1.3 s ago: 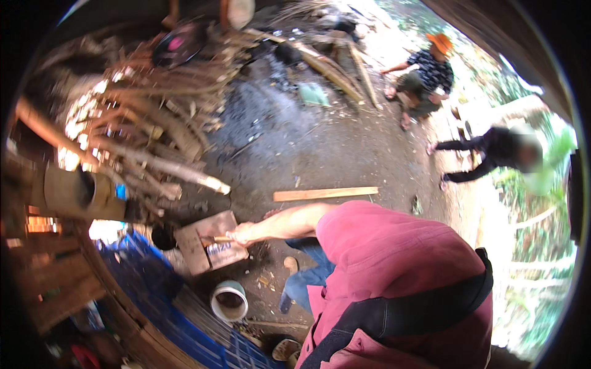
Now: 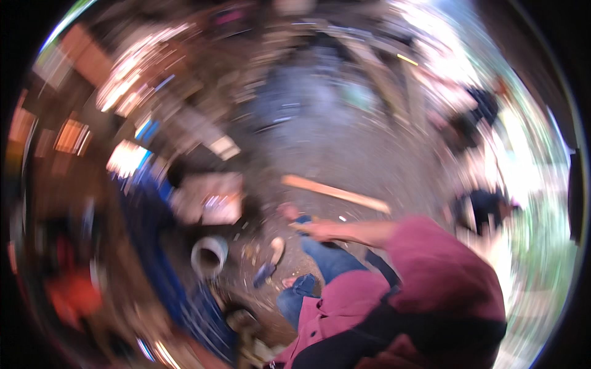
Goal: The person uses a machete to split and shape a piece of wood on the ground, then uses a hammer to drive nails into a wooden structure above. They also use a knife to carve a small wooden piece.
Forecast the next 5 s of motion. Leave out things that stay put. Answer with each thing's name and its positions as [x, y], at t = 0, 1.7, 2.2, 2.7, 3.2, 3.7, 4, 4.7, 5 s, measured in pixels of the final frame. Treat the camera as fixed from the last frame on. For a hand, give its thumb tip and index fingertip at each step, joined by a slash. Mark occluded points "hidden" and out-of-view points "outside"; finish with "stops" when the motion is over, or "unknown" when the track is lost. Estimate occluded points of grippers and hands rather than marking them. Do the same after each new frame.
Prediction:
wooden-handled hammer: [299, 226] [254, 232] stops
machete with curved pale handle: [268, 268] [268, 268] [267, 269] [266, 264] [251, 297] [250, 288] [234, 309] [221, 293] [248, 287]
long wooden stick with bark: hidden [251, 290] [258, 293] [259, 320] [253, 327] [242, 321] [243, 319] [248, 321] [251, 324]
left hand: [164, 309]/[154, 317] [274, 303]/[270, 308] [274, 307]/[269, 311] [265, 349]/[262, 346] [248, 336]/[246, 334] [238, 343]/[243, 338] [240, 340]/[244, 336] [244, 337]/[248, 335] [250, 342]/[255, 342]
right hand: [310, 236]/[306, 232] [263, 226]/[251, 230] [289, 254]/[282, 255] [278, 257]/[273, 250] [263, 288]/[251, 286] [259, 286]/[251, 283] [256, 299]/[245, 296] [247, 304]/[238, 301] [262, 286]/[258, 283]

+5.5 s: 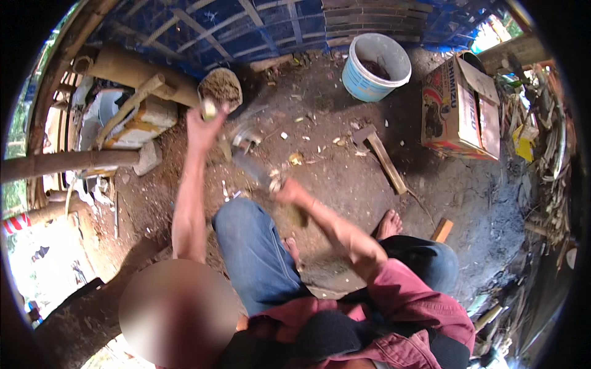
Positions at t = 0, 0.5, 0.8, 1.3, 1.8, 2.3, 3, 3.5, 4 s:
machete with curved pale handle: [259, 172] [318, 123] [311, 124] [288, 151] [338, 87] [301, 157] [294, 162] [299, 156] [303, 163]
long wooden stick with bark: [218, 129] [211, 138] [213, 147] [215, 145] [231, 138] [231, 136] [233, 138] [237, 137] [239, 133]
left hand: [187, 105]/[187, 111] [167, 149]/[170, 150] [160, 157]/[166, 154] [162, 147]/[168, 142] [178, 146]/[184, 142] [175, 130]/[181, 126] [186, 122]/[193, 118] [208, 121]/[221, 121] [224, 112]/[231, 115]
right hand: [276, 189]/[279, 183] [310, 153]/[319, 149] [309, 154]/[319, 147] [300, 170]/[307, 156] [319, 120]/[326, 108] [302, 183]/[308, 176] [303, 185]/[305, 184] [307, 178]/[312, 173] [312, 183]/[321, 168]

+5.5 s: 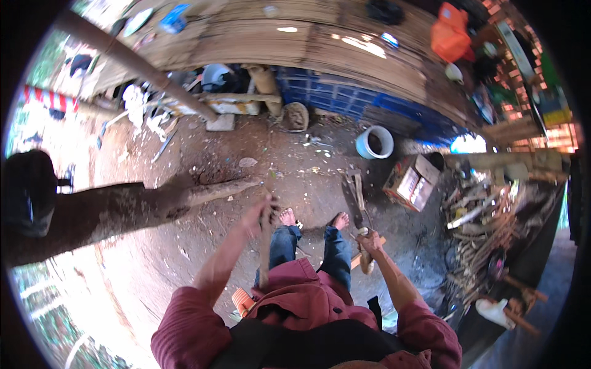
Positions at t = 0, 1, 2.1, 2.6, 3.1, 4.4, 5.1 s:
machete with curved pale handle: [357, 217] [337, 196] [309, 173] [320, 171] [312, 179] [310, 181] [290, 173]
long wooden stick with bark: [266, 240] [291, 166] [302, 164] [302, 169] [300, 161] [299, 165] [295, 167]
left hand: [269, 197]/[276, 201] [296, 175]/[296, 175] [300, 168]/[295, 164] [302, 172]/[295, 167] [301, 161]/[296, 157] [295, 169]/[293, 164] [289, 167]/[286, 167]
right hand: [357, 237]/[359, 237] [338, 215]/[346, 207] [310, 187]/[316, 182] [316, 185]/[320, 180] [315, 192]/[319, 188] [308, 187]/[312, 184] [299, 192]/[304, 184]

